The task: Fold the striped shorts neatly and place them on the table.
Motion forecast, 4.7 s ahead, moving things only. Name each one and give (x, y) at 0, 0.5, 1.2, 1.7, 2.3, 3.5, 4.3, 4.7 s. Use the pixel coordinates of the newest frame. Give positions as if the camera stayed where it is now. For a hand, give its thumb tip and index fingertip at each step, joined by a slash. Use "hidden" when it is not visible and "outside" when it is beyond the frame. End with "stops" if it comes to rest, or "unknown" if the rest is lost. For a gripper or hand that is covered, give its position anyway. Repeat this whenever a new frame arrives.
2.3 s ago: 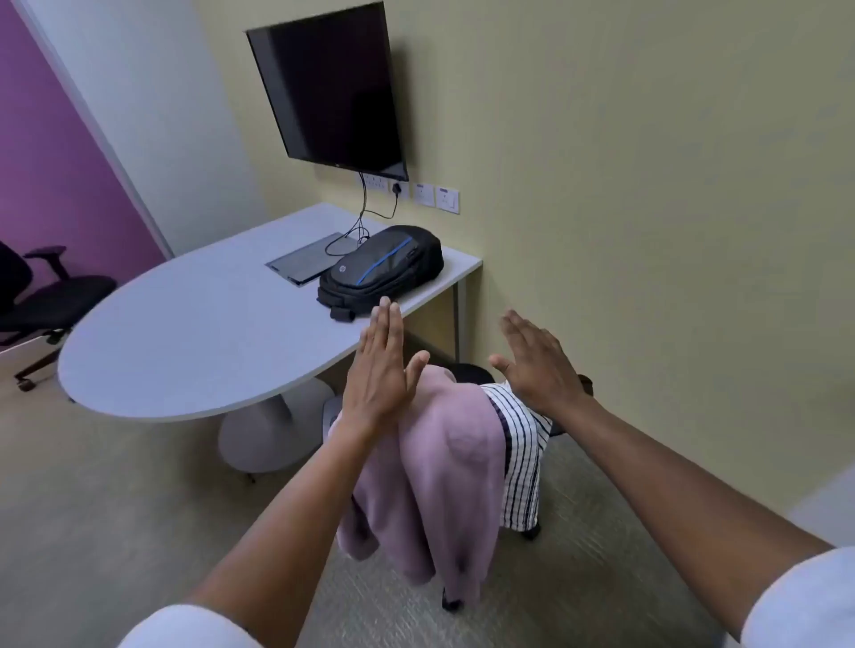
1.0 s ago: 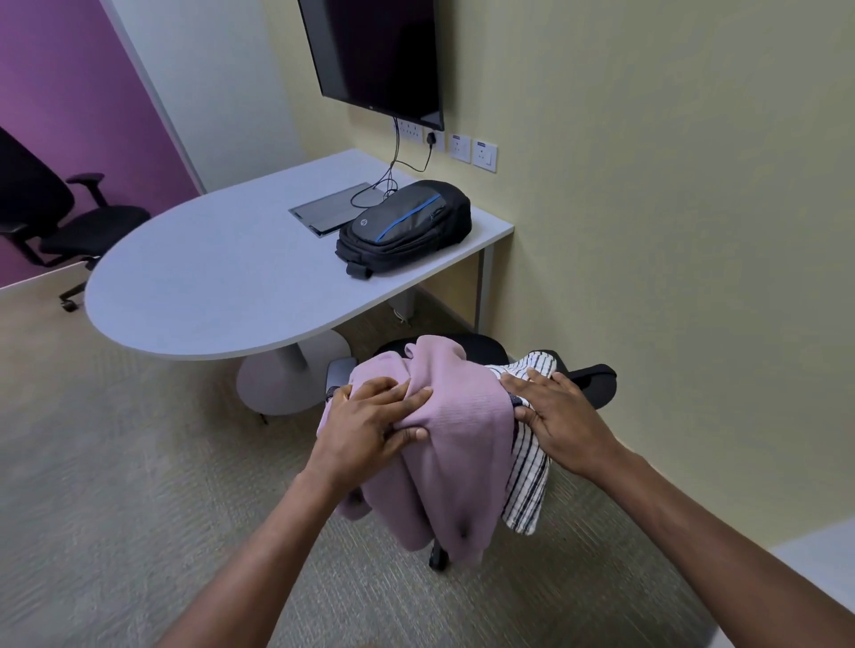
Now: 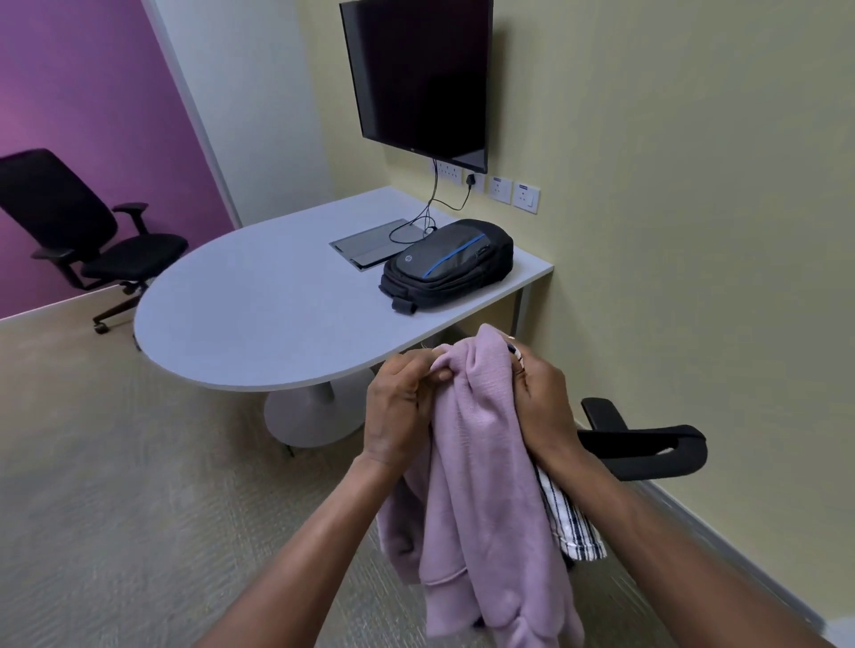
pink sweatshirt: (478, 474) (337, 406) (242, 286) (210, 218) (224, 205) (274, 247) (271, 239) (266, 230)
black-and-white striped shorts: (568, 514) (378, 433) (263, 288) (228, 218) (236, 198) (299, 249) (304, 251) (301, 243)
left hand: (437, 360)/(445, 348) (289, 283)/(304, 271) (199, 192)/(206, 183) (173, 147)/(177, 139) (214, 160)/(223, 161) (261, 250)/(266, 242) (261, 235)/(268, 235) (296, 243)/(293, 246)
right hand: (499, 353)/(484, 327) (352, 283)/(345, 271) (240, 190)/(236, 190) (205, 147)/(205, 137) (242, 157)/(241, 158) (312, 240)/(319, 240) (324, 246)/(324, 254) (327, 261)/(320, 262)

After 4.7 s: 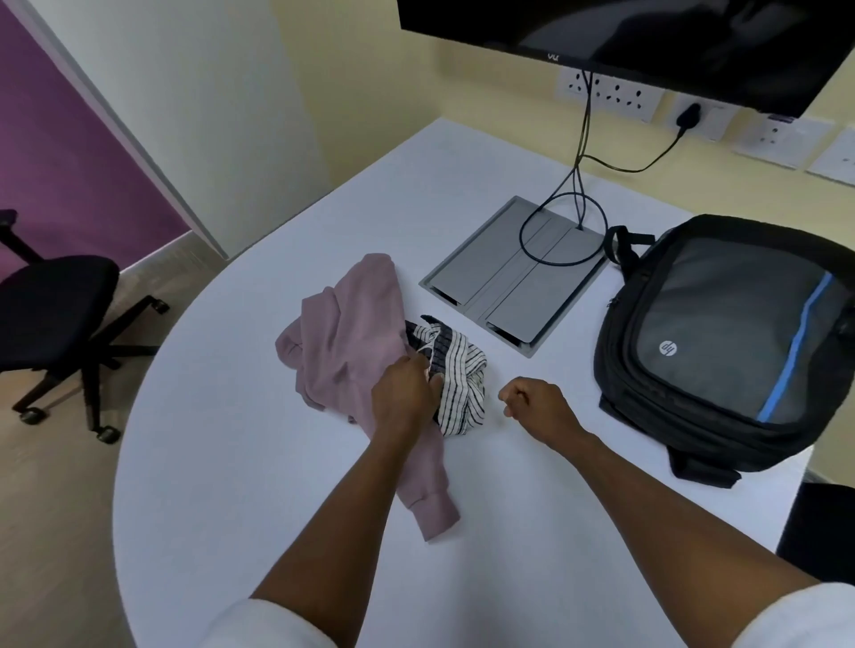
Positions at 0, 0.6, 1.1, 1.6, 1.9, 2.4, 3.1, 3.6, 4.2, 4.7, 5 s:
black-and-white striped shorts: (454, 374) (472, 380) (495, 470) (487, 511) (485, 537) (431, 567) (414, 564) (470, 635) outside (474, 618) (470, 580)
left hand: (436, 372)/(427, 376) (457, 382)/(451, 383) (489, 420)/(509, 421) (462, 496)/(446, 476) (378, 498)/(355, 498) (230, 497)/(228, 489) (32, 499)/(52, 475) outside outside (302, 615)/(305, 620) (310, 532)/(314, 528)
right hand: (511, 397)/(501, 403) (524, 405)/(514, 411) (515, 450)/(487, 411) (552, 479)/(582, 477) (587, 472)/(614, 491) (570, 505)/(603, 514) (769, 457)/(762, 460) outside outside (632, 641)/(641, 643) (634, 539)/(628, 542)

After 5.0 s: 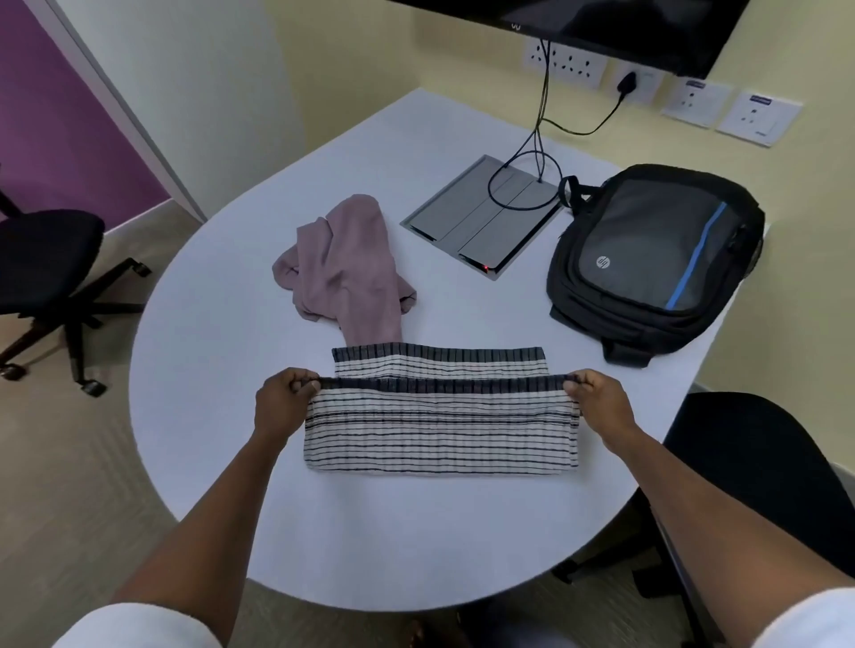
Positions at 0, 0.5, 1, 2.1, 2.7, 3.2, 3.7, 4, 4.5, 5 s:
black-and-white striped shorts: (442, 417) (439, 393) (441, 396) (430, 396) (422, 394) (410, 390) (418, 386) (458, 383) (484, 389) (493, 392)
left hand: (314, 386)/(317, 384) (324, 344)/(324, 340) (338, 351)/(322, 351) (352, 354)/(341, 345) (330, 362)/(316, 367) (315, 352)/(304, 359) (346, 314)/(343, 324) (401, 303)/(391, 314) (492, 318)/(487, 323) (519, 335)/(516, 340)
right hand: (567, 384)/(562, 386) (549, 344)/(548, 345) (545, 353)/(549, 347) (436, 402)/(438, 388) (314, 457)/(334, 425) (327, 439)/(329, 422) (348, 412)/(357, 422) (417, 393)/(424, 417) (522, 400)/(524, 426) (534, 426)/(525, 444)

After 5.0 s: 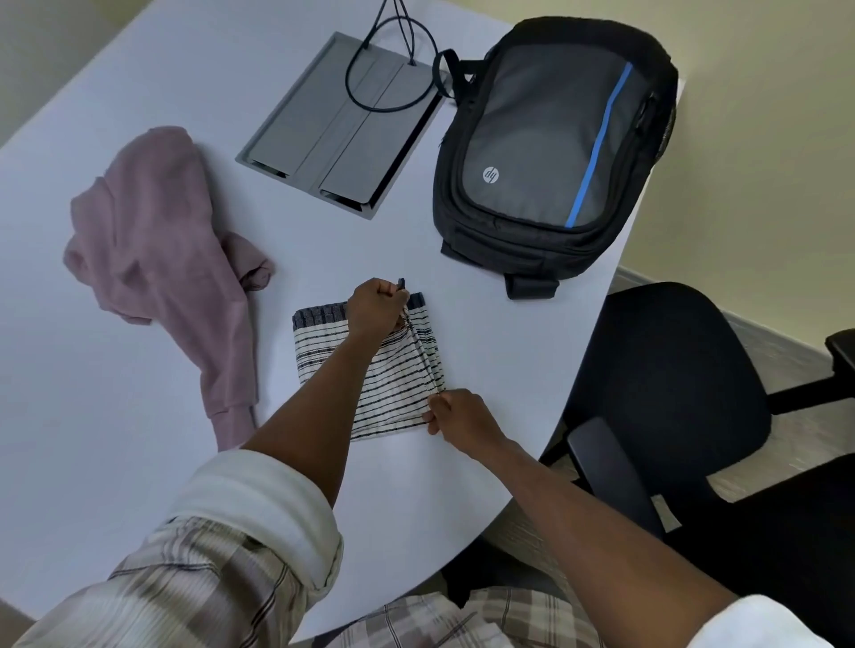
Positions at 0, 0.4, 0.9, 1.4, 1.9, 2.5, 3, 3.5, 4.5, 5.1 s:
black-and-white striped shorts: (381, 371) (382, 373) (369, 359) (368, 370) (364, 367) (353, 357) (359, 334) (372, 320) (370, 326) (377, 327)
left hand: (402, 293)/(399, 301) (420, 308)/(415, 325) (386, 398)/(374, 354) (325, 448)/(322, 394) (313, 432)/(320, 402) (286, 376)/(285, 380) (286, 324)/(286, 334) (308, 298)/(309, 308) (361, 329)/(345, 297) (361, 330)/(338, 299)
right hand: (433, 400)/(427, 421) (440, 391)/(456, 395) (425, 420)/(418, 377) (438, 454)/(426, 402) (446, 416)/(429, 403) (407, 363)/(416, 355) (411, 302)/(420, 303) (423, 287)/(417, 294) (379, 329)/(378, 298) (393, 325)/(403, 285)

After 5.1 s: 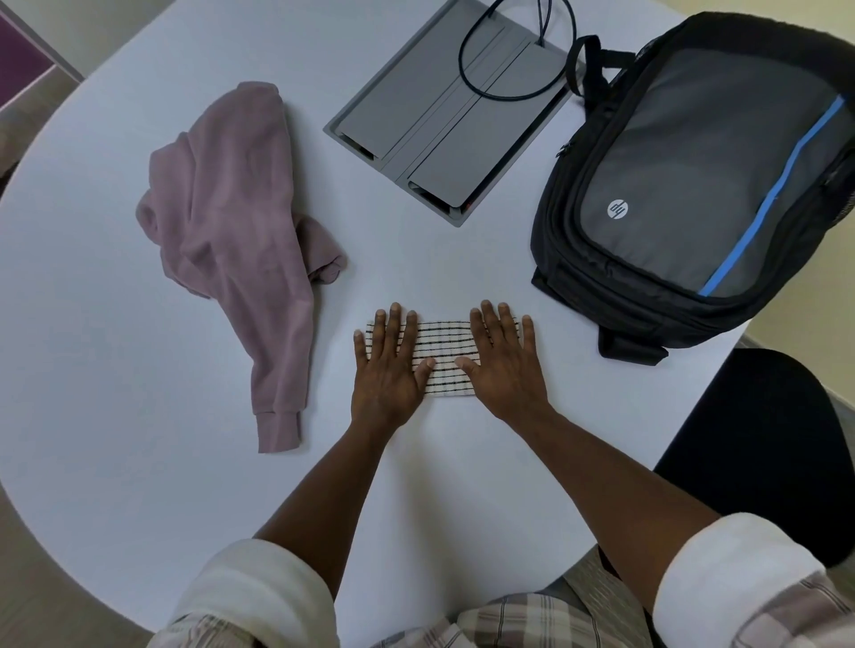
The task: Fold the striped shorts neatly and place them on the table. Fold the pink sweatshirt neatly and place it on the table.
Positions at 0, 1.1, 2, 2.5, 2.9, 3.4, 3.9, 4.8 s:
black-and-white striped shorts: (445, 355) (429, 413) (19, 473) outside outside outside outside outside
left hand: (427, 357)/(409, 315) (388, 386)/(384, 385) (98, 405)/(129, 401) outside outside (19, 408)/outside (46, 396)/(12, 355) (191, 267)/(177, 262)
right hand: (462, 357)/(481, 313) (491, 396)/(511, 389) (250, 395)/(263, 391) (114, 366)/(123, 363) (96, 348)/(106, 340) (112, 367)/(93, 319) (133, 352)/(121, 310) (280, 293)/(306, 268)

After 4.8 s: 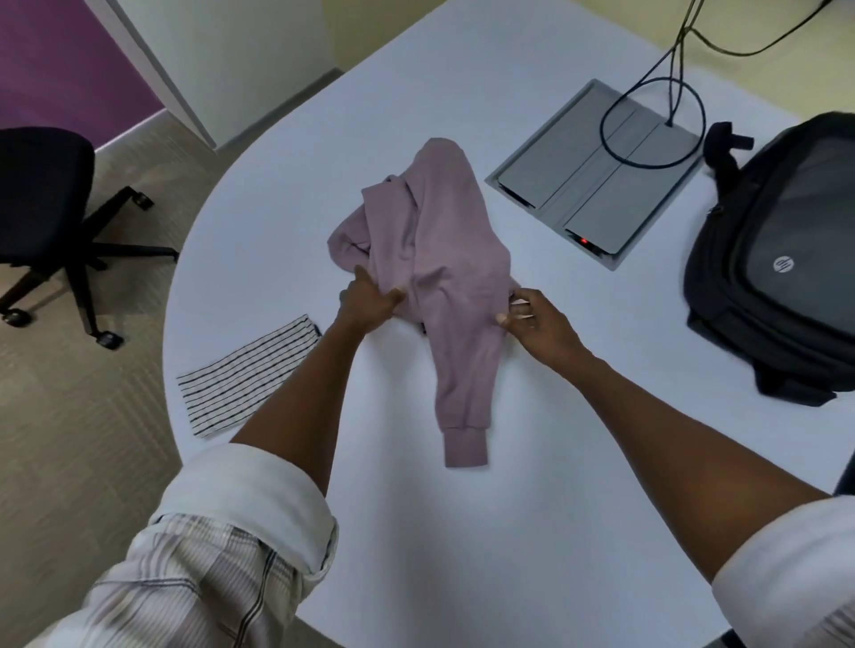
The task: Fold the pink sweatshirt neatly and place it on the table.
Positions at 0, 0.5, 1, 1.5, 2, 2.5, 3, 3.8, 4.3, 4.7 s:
pink sweatshirt: (434, 267) (470, 276) (487, 271) (499, 186) (522, 177) (575, 205) (588, 226) (600, 213) (559, 290) (622, 202)
left hand: (410, 288)/(374, 284) (454, 276)/(431, 273) (458, 153)/(441, 152) outside outside (455, 49)/(388, 37) (568, 129)/(527, 77) (482, 7)/(491, 16) outside (403, 71)/(422, 51)
right hand: (498, 316)/(510, 296) (541, 305)/(545, 305) (633, 270)/(652, 250) (509, 305)/(557, 211) (661, 218)/(659, 190) outside outside outside outside outside

